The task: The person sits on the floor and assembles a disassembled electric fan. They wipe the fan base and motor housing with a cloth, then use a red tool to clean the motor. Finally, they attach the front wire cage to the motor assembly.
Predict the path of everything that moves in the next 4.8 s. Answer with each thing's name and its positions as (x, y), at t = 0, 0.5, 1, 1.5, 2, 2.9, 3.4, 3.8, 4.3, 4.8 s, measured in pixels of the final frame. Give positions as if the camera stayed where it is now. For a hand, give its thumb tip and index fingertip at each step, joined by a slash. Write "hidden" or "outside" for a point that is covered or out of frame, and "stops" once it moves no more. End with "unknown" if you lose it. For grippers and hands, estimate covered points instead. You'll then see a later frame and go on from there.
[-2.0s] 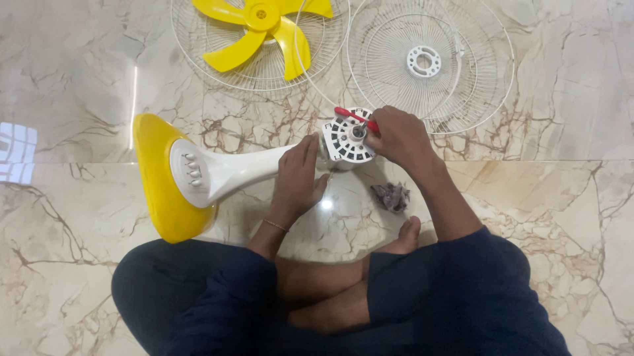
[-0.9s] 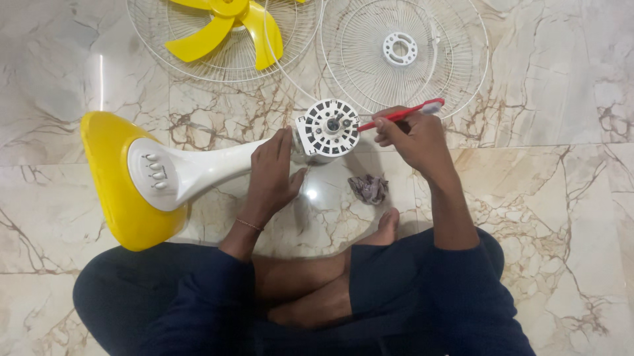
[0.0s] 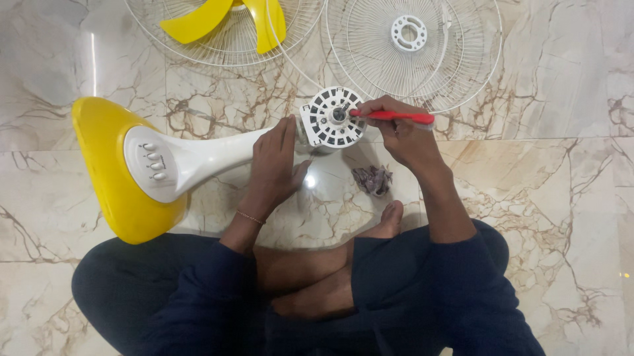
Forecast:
red toothbrush: (391, 116) (391, 117) (392, 129) (381, 133) (389, 131) (385, 130) (395, 112) (395, 109) (375, 108) (392, 81)
left hand: (307, 164)/(291, 118) (308, 164)/(291, 118) (308, 165)/(290, 118) (308, 164)/(289, 117) (308, 166)/(289, 119) (308, 165)/(290, 117) (309, 166)/(289, 118) (308, 160)/(290, 114) (374, 135)/(389, 99) (391, 111)/(383, 88)
right hand: (371, 115)/(365, 110) (369, 116)/(370, 110) (362, 122)/(369, 115) (362, 122)/(362, 112) (363, 124)/(368, 118) (360, 123)/(360, 115) (365, 118)/(363, 109) (362, 114)/(359, 108) (358, 113)/(364, 100) (373, 104)/(378, 102)

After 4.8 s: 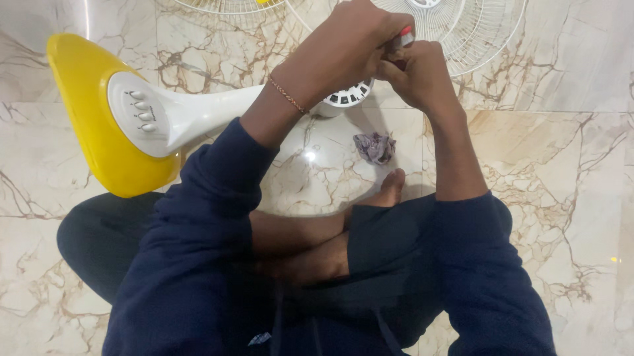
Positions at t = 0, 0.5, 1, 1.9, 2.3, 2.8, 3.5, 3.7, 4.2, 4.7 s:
red toothbrush: (401, 37) (409, 38) (410, 43) (414, 37) (412, 44) (417, 24) (413, 18) (429, 27) (386, 70) (373, 73)
left hand: (398, 70)/(391, 42) (398, 54)/(404, 45) (398, 58)/(400, 49) (399, 60)/(397, 49) (404, 55)/(403, 49) (405, 41)/(407, 27) (409, 33)/(409, 13) (352, 82)/(352, 40) (289, 125)/(267, 88) (292, 128)/(266, 86)
right hand: (379, 66)/(385, 64) (380, 65)/(382, 65) (377, 64)/(384, 65) (378, 65)/(385, 63) (370, 59)/(380, 60) (367, 58)/(380, 59) (374, 51)/(377, 53) (406, 35)/(401, 34) (396, 68)/(381, 78) (381, 79)/(373, 61)

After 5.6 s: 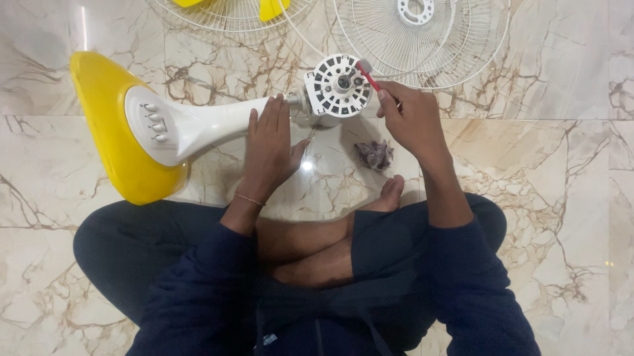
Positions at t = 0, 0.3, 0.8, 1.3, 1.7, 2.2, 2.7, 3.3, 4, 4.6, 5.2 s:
red toothbrush: (379, 91) (378, 100) (386, 70) (390, 55) (392, 53) (391, 56) (392, 55) (392, 54) (410, 76) (384, 77) (383, 83)
right hand: (381, 92)/(376, 81) (375, 105)/(372, 85) (389, 70)/(379, 67) (389, 63)/(375, 61) (392, 62)/(376, 63) (387, 63)/(375, 63) (387, 61)/(376, 61) (394, 64)/(373, 63) (408, 78)/(406, 78) (368, 80)/(368, 73) (368, 83)/(367, 75)

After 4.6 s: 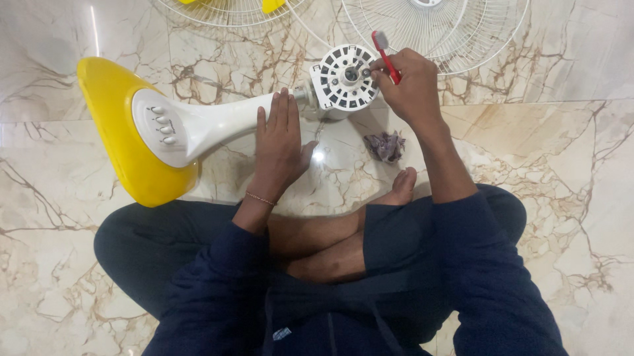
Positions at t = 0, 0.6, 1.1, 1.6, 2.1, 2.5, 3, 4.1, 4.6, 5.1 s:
red toothbrush: (392, 71) (392, 77) (384, 73) (378, 71) (369, 61) (366, 59) (416, 71) (352, 180) stops
crumpled purple-grey cloth: (384, 147) (384, 147) (384, 147) (384, 147) (384, 147) (384, 147) (384, 147) (384, 139) (392, 89) (406, 77)
left hand: (315, 145)/(289, 96) (315, 145)/(290, 96) (315, 145)/(289, 95) (316, 144)/(289, 95) (317, 143)/(290, 95) (316, 142)/(290, 93) (314, 136)/(291, 89) (313, 116)/(304, 80) (312, 101)/(306, 81) (310, 100)/(305, 84)
right hand: (376, 75)/(375, 67) (375, 78)/(374, 70) (369, 74)/(374, 69) (371, 73)/(375, 64) (369, 72)/(374, 62) (375, 69)/(374, 60) (401, 80)/(406, 76) (382, 140)/(387, 128) (385, 96)/(391, 76) (408, 76)/(410, 67)

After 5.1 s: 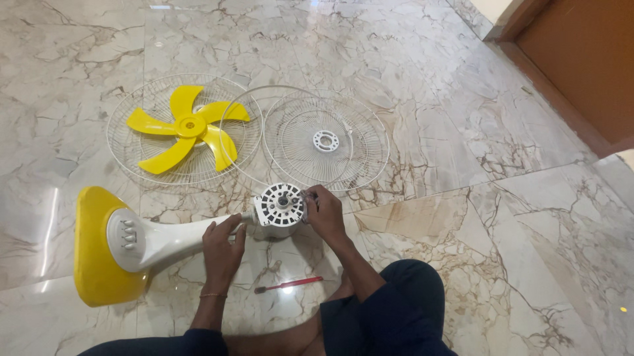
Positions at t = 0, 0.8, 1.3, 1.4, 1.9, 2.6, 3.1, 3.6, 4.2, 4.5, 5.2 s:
crumpled purple-grey cloth: (308, 200) (298, 208) (306, 218) (317, 232) (336, 239) stops
thin white rim ring: (286, 139) (286, 139) (286, 139) (286, 139) (286, 139) (224, 128) (189, 145) stops
white wire cage with hub plate: (326, 140) (326, 140) (326, 140) (326, 140) (326, 140) (326, 140) (331, 143) (368, 136) (282, 210) (285, 208) (287, 207)
left hand: (245, 229)/(240, 218) (264, 237)/(251, 206) (263, 239)/(251, 207) (264, 240)/(249, 208) (263, 242)/(247, 212) (225, 223)/(213, 200) (272, 246)/(250, 208) (253, 231)/(243, 203) (197, 246)/(191, 214) (202, 244)/(191, 211) (204, 236)/(197, 215)
right hand: (308, 199)/(309, 193) (294, 212)/(293, 203) (300, 220)/(300, 214) (312, 224)/(312, 221) (311, 193)/(311, 184) (298, 184)/(293, 158) (355, 190)/(363, 187) (435, 205)/(436, 192) (375, 230)/(373, 207) (375, 222)/(375, 205) (373, 221)/(384, 207)

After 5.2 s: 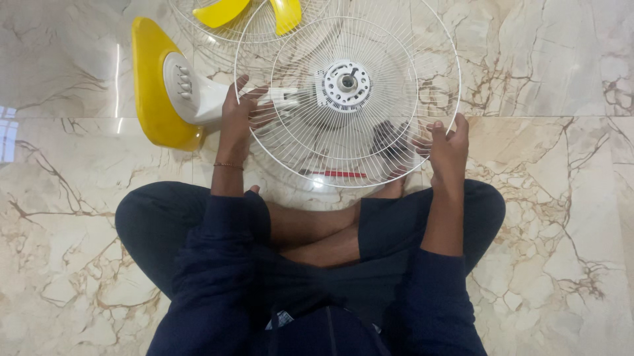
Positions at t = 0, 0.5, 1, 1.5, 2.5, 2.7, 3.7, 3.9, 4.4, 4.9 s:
white wire front cage: (252, 4) (252, 4) (252, 4) (252, 4) outside outside outside outside outside outside
yellow fan blade: (252, 2) (252, 2) (252, 2) (252, 2) outside outside outside outside outside outside
left hand: (252, 100)/(246, 77) (224, 81)/(230, 75) (215, 77)/(241, 73) (214, 30)/(217, 14) (226, 10)/(226, 6) (217, 4)/outside (217, 3)/outside (244, 45)/(244, 49) (220, 32)/(220, 20) (206, 25)/(209, 8)
right hand: (438, 124)/(454, 113) (467, 133)/(460, 135) (440, 136)/(456, 121) (439, 133)/(452, 120) (441, 129)/(445, 121) (444, 127)/(448, 119) (442, 131)/(445, 123) (443, 131)/(445, 123) (443, 129)/(446, 120) (443, 125)/(446, 116)

